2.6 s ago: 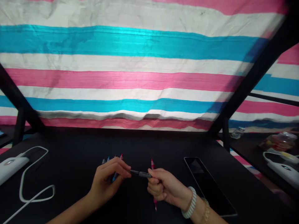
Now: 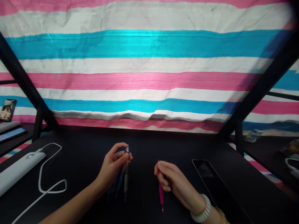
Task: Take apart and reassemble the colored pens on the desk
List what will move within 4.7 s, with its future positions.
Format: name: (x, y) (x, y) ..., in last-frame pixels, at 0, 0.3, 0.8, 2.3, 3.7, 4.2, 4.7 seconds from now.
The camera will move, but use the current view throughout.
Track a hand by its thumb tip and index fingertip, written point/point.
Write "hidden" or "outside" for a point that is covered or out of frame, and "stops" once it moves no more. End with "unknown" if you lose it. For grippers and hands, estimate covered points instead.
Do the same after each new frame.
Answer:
gray-grip pen: (126, 175) (126, 176) (124, 182) stops
pink pen: (161, 187) (161, 187) (160, 185) (144, 171) (145, 166) (145, 165) (145, 164)
left hand: (130, 153)/(127, 145) (135, 158)/(134, 149) (130, 163)/(135, 153) (135, 170)/(136, 176) (134, 166)/(137, 166) (134, 164)/(139, 161) (133, 163)/(139, 160)
right hand: (157, 163)/(156, 175) (157, 162)/(157, 172) (156, 176)/(163, 180) (159, 173)/(154, 179) (152, 167)/(153, 164) (156, 159)/(157, 170) (156, 160)/(155, 166)

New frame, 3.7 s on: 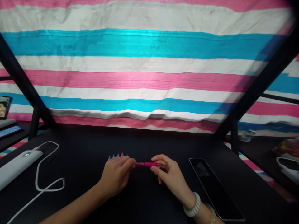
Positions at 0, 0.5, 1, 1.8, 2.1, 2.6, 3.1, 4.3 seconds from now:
pink pen: (143, 164) (143, 163) (143, 162) (143, 164) (144, 166) (147, 160) (153, 156) (149, 154)
left hand: (133, 164)/(135, 164) (132, 162)/(137, 160) (132, 162)/(137, 159) (133, 163)/(138, 159) (134, 164)/(140, 161) (131, 161)/(134, 157) (131, 156)/(131, 154) (131, 155)/(128, 149)
right hand: (150, 166)/(151, 162) (154, 157)/(155, 168) (155, 158)/(153, 164) (152, 164)/(154, 167) (153, 161)/(150, 171) (158, 161)/(156, 162) (159, 162)/(158, 159) (162, 156)/(162, 155)

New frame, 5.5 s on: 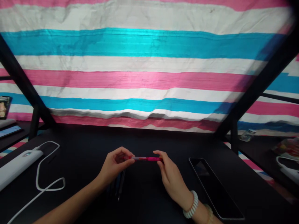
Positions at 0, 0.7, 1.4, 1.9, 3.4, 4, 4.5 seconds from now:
pink pen: (145, 159) (144, 157) (144, 160) (144, 161) (142, 163) (141, 165) (134, 171)
left hand: (135, 160)/(131, 158) (134, 157)/(130, 157) (134, 158)/(130, 157) (135, 160)/(132, 158) (135, 162)/(136, 161) (133, 162)/(135, 158) (133, 159)/(129, 145)
right hand: (159, 160)/(153, 154) (157, 161)/(154, 152) (157, 161)/(155, 167) (157, 161)/(157, 171) (155, 164)/(157, 176) (150, 164)/(153, 180) (145, 172)/(141, 183)

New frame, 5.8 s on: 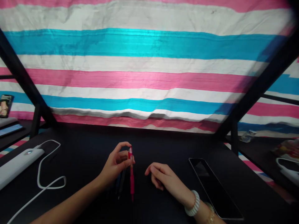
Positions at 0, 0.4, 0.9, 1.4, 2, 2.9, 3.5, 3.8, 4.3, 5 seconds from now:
gray-grip pen: (122, 178) (122, 178) (122, 178) (122, 178) (123, 178) (139, 178) (149, 179) (149, 179) stops
pink pen: (132, 172) (132, 172) (130, 172) (130, 175) (129, 175) (149, 171) (152, 175) (153, 175) (154, 174) (156, 175)
blue pen: hidden hidden hidden hidden (111, 180) (127, 182) (138, 184) (137, 184) stops
gray-grip pen: hidden hidden hidden hidden (115, 178) (131, 180) (142, 182) stops
blue pen with pink top: (119, 177) (119, 177) hidden hidden (119, 176) (135, 178) (145, 178) stops
left hand: (134, 160)/(130, 147) (135, 162)/(131, 150) (134, 161)/(135, 148) (130, 163)/(134, 159) (117, 192)/(127, 165) unknown
right hand: (149, 165)/(147, 176) (149, 166)/(146, 176) (149, 167)/(146, 176) (148, 167)/(146, 176) (145, 182)/(140, 176) (155, 163)/(150, 164) (156, 163)/(151, 160) (157, 162)/(150, 160) (162, 164)/(151, 162) (156, 167)/(150, 159)

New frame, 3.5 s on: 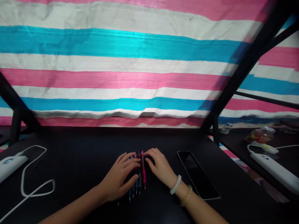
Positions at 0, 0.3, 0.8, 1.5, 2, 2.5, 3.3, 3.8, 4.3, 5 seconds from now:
gray-grip pen: (140, 174) (141, 174) (140, 176) (140, 176) (140, 176) (140, 176) (140, 177) (141, 176) (140, 178) (140, 180)
pink pen: (143, 170) (144, 170) (146, 169) (147, 170) (146, 175) (144, 176) (145, 176) (144, 176) (146, 177) (144, 178)
gray-grip pen: (119, 184) (117, 183) (117, 183) (118, 182) (122, 182) (125, 182) stops
left hand: (136, 176)/(142, 167) (137, 181)/(145, 171) (137, 179)/(144, 172) (112, 171)/(116, 166) (121, 175)/(122, 174) (124, 171)/(124, 170) (133, 163)/(138, 151) (136, 166)/(141, 154) (138, 170)/(144, 156) (128, 160)/(135, 156)
right hand: (147, 158)/(142, 156) (148, 158)/(141, 157) (152, 159)/(143, 158) (147, 163)/(141, 156) (146, 171)/(143, 167) (146, 171)/(143, 168) (146, 164)/(142, 157) (146, 168)/(142, 161) (148, 164)/(145, 161) (147, 161)/(144, 157)

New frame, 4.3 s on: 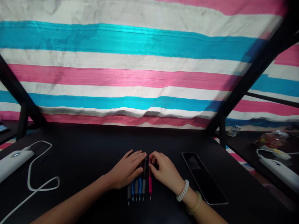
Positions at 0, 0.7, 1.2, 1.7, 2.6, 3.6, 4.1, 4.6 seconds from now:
gray-grip pen: (129, 183) (130, 182) (130, 182) (131, 170) (137, 165) (137, 162) (138, 160) (137, 159)
left hand: (142, 170)/(148, 156) (133, 159)/(140, 155) (128, 172)/(131, 174) (127, 163)/(130, 166) (134, 166)/(131, 169) (134, 163)/(131, 165) (133, 161)/(132, 158) (133, 161)/(133, 158)
right hand: (152, 164)/(149, 161) (152, 161)/(148, 157) (151, 158)/(149, 156) (150, 156)/(148, 157) (148, 166)/(145, 171) (146, 160)/(142, 166) (148, 155)/(147, 166) (146, 159)/(147, 159)

